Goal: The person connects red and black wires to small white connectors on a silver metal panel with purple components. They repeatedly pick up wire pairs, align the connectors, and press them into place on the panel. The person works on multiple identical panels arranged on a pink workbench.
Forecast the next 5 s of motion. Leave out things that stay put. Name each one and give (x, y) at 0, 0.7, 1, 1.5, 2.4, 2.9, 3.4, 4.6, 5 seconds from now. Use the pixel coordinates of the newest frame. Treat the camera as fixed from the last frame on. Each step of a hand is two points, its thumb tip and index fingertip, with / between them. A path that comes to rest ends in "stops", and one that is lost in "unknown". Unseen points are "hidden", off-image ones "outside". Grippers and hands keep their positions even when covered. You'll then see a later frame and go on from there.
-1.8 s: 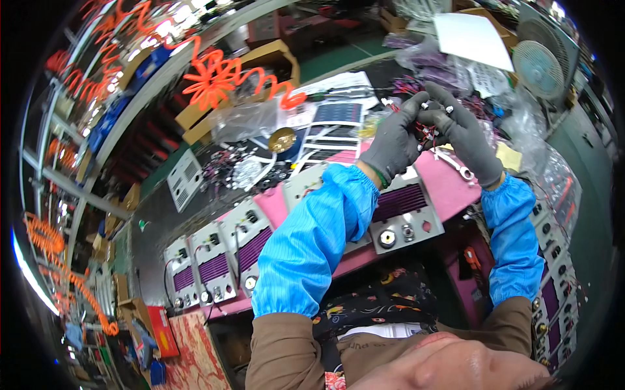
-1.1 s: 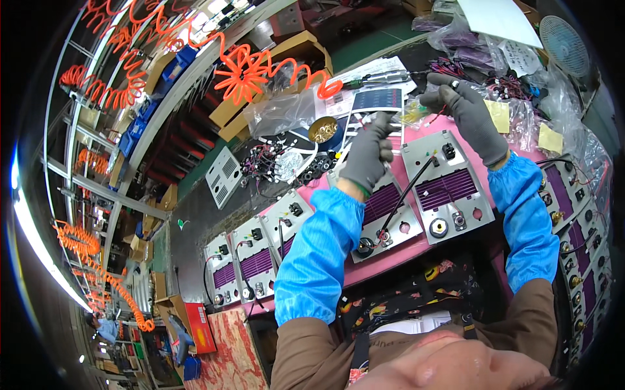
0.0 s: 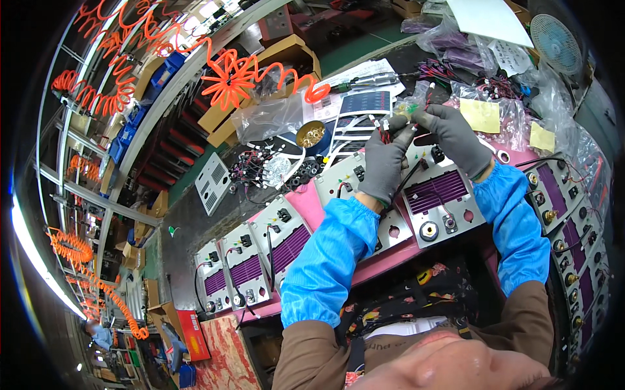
bunch of red and black wires with white connectors: (385, 134) (393, 138) (410, 139) (418, 142) (423, 145) (419, 138) (421, 140) (422, 145) (422, 147)
red and black wire pair with white connector: (429, 100) (437, 115) (439, 119) (438, 118) (445, 134) (441, 121) stops
left hand: (410, 130)/(405, 121) (416, 152)/(408, 140) (420, 159)/(416, 141) (424, 158)/(419, 146) stops
right hand: (419, 113)/(410, 118) (431, 125)/(427, 125) (431, 129)/(428, 130) (432, 127)/(428, 128) (442, 149)/(436, 149) (435, 132)/(429, 130) stops

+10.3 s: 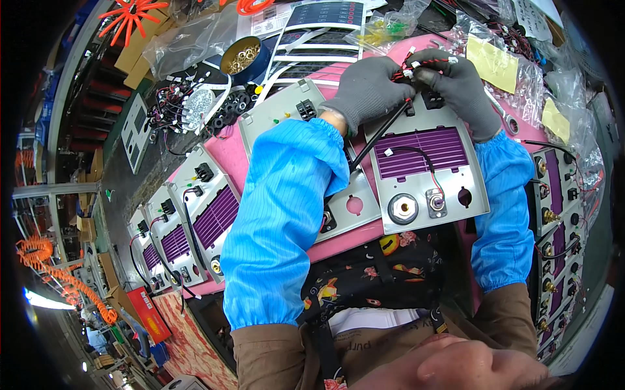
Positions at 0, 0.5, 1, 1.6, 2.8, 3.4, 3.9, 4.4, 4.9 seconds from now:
bunch of red and black wires with white connectors: (400, 74) (401, 74) (400, 77) (399, 72) (399, 72) (402, 74) (366, 37) (321, 5) (247, 96)
red and black wire pair with white connector: (436, 61) (435, 66) (427, 70) (425, 79) (425, 109) (418, 115) (422, 114) (413, 98) (410, 105)
left hand: (414, 95)/(393, 83) (412, 95)/(395, 83) (410, 98)/(396, 84) (409, 98)/(400, 77) (416, 80)/(395, 80) (410, 86)/(398, 79) (390, 41)/(395, 49) (357, 7)/(370, 12) (267, 49)/(289, 50)
right hand: (419, 72)/(411, 62) (421, 75)/(411, 62) (420, 84)/(407, 69) (416, 91)/(410, 67) (423, 84)/(422, 80) (421, 83)/(421, 75) (426, 95)/(415, 90) stops

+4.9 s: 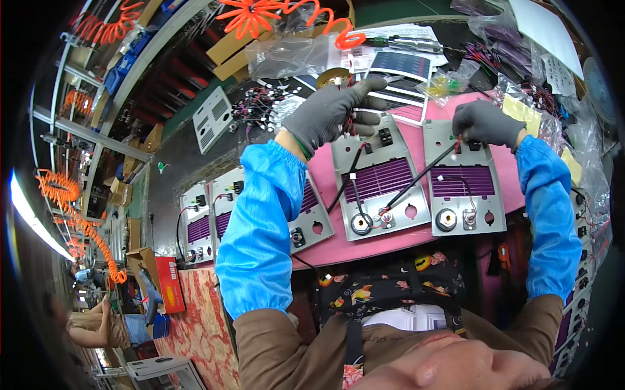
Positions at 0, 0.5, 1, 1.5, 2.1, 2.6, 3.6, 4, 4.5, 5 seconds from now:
bunch of red and black wires with white connectors: (350, 112) (351, 116) (336, 128) (354, 119) (368, 126) (364, 128) (364, 124) stops
red and black wire pair with white connector: hidden hidden (354, 111) (391, 100) (394, 101) (396, 117) (388, 104) (387, 99) (384, 97) (373, 102)
silver panel with purple grille: (377, 180) (377, 180) (380, 179) (385, 177) (388, 177) stops
left hand: (374, 83)/(383, 88) (374, 124)/(381, 126) (355, 137)/(361, 140) (364, 139)/(364, 125) (373, 140)/(372, 124) (376, 139)/(366, 128) (373, 137)/(365, 120) (374, 135)/(365, 121) (376, 134)/(369, 121) (373, 133)/(371, 127)
right hand: (469, 140)/(462, 134) (378, 98)/(362, 56) (368, 100)/(365, 93) (385, 116)/(381, 114) (382, 114)/(381, 117) (392, 140)/(387, 140) (379, 122)/(376, 119) (377, 114)/(378, 110) (378, 109)/(376, 108) (373, 118)/(369, 115)

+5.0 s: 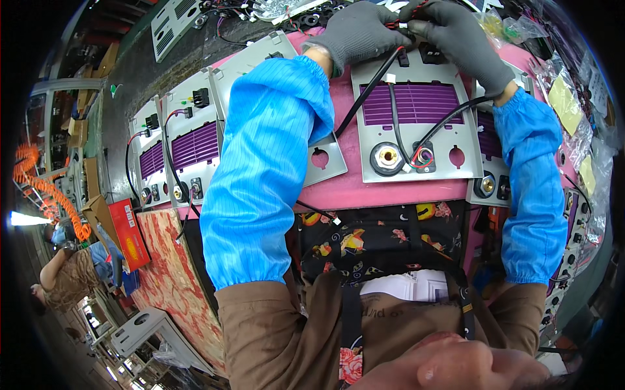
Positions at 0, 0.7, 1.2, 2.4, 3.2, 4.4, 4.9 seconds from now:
red and black wire pair with white connector: (421, 7) (423, 5) (424, 4) (410, 21) (431, 69) hidden hidden
silver panel with purple grille: (411, 107) (412, 107) (412, 107) (412, 107) (412, 108) (358, 84) (358, 85)
left hand: (412, 43)/(404, 35) (408, 43)/(403, 38) (410, 43)/(404, 37) (401, 46)/(397, 29) (418, 34)/(387, 39) (373, 29)/(369, 26) (374, 30)/(374, 23)
right hand: (416, 25)/(409, 21) (417, 27)/(407, 20) (418, 27)/(411, 24) (408, 40)/(407, 23) (430, 39)/(422, 32) (365, 32)/(375, 26) (365, 28)/(369, 20)

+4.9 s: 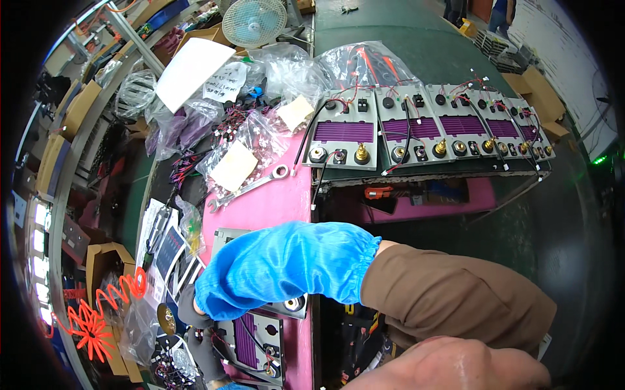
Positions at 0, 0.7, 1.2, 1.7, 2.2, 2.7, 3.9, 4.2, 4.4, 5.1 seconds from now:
bunch of red and black wires with white connectors: hidden hidden (191, 329) (191, 330) (191, 326) (190, 326) (194, 351) hidden hidden hidden
left hand: (208, 329)/(203, 324) (208, 337)/(208, 337) (203, 330)/(202, 327) (200, 328)/(205, 329) (201, 328)/(207, 328) (206, 330)/(207, 326) (176, 341)/(173, 327) (199, 357)/(182, 340) (194, 351)/(199, 341) (185, 353)/(199, 346)
right hand: (208, 324)/(203, 317) (219, 327)/(218, 331) (212, 315)/(213, 324) (211, 315)/(210, 322) (219, 316)/(219, 320) (219, 314)/(220, 321) (219, 319)/(214, 323) (197, 316)/(193, 313) (182, 315)/(172, 308) (190, 336)/(186, 330)

